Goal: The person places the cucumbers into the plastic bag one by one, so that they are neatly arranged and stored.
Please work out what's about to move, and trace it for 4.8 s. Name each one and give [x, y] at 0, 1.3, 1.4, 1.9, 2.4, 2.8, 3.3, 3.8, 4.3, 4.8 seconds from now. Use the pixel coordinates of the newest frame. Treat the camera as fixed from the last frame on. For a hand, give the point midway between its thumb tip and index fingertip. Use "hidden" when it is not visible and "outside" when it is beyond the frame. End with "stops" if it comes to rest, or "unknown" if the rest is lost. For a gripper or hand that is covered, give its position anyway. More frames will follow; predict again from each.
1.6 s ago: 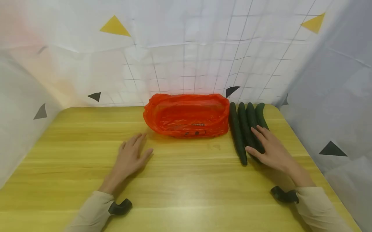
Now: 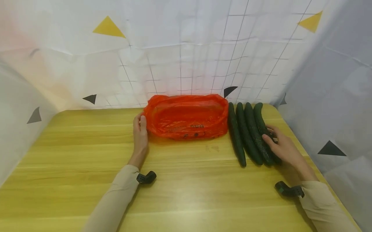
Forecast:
curved dark green cucumber: [266, 133] [266, 135] [266, 135] [267, 135] [268, 131] [267, 127] [261, 120] [262, 109] [270, 100] [283, 87]
right hand: [269, 131] [268, 128] [269, 128] [271, 127] [273, 124] [273, 122] [271, 120] [274, 111] [278, 108] [277, 101]

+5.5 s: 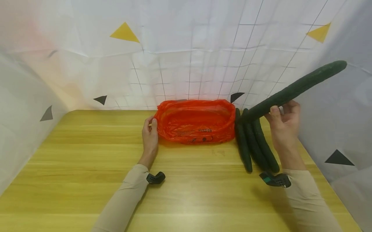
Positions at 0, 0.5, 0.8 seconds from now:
curved dark green cucumber: [293, 91] [275, 94] [268, 93]
right hand: [281, 102] [266, 103] [259, 104]

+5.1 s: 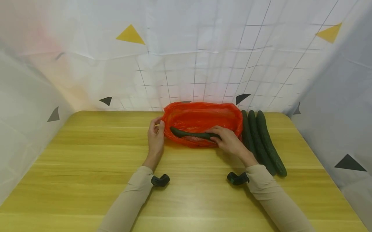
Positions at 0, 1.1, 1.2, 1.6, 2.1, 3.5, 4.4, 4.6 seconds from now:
right hand: [212, 135] [213, 137] [214, 137] [220, 133] [225, 130] [250, 122] [268, 124] [271, 125]

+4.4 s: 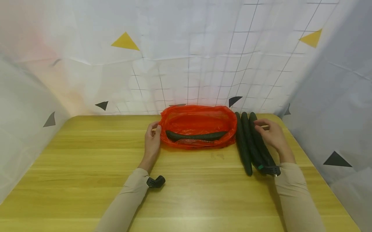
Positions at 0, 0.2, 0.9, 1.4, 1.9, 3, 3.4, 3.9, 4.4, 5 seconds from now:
thick dark green cucumber: [260, 144] [260, 144] [260, 144] [260, 144] [261, 144] [262, 139] [263, 133] [265, 122] [266, 115] [269, 107]
right hand: [259, 124] [262, 125] [261, 132] [260, 132] [262, 132] [264, 127] [267, 121] [273, 113] [275, 108] [276, 104]

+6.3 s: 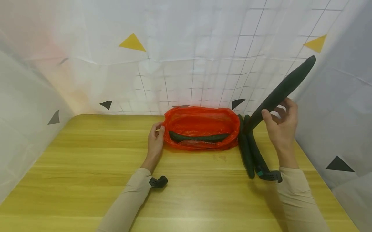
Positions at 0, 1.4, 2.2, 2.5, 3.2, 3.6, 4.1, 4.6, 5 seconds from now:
thick dark green cucumber: [280, 94] [258, 101] [237, 107] [234, 108] [223, 117] [218, 119] [210, 121] [206, 123] [202, 124]
right hand: [275, 104] [255, 110] [240, 115] [238, 116] [229, 120] [223, 121] [217, 123] [214, 125] [210, 125]

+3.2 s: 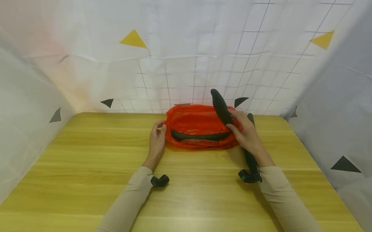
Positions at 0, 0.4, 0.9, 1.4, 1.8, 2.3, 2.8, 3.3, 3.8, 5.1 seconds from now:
thick dark green cucumber: [226, 116] [220, 118] [212, 120] [208, 122] [204, 123] [202, 126] [202, 128] [202, 130] [203, 132] [204, 133]
right hand: [231, 119] [226, 120] [220, 122] [216, 123] [212, 123] [210, 126] [209, 128] [209, 129] [210, 132] [233, 120]

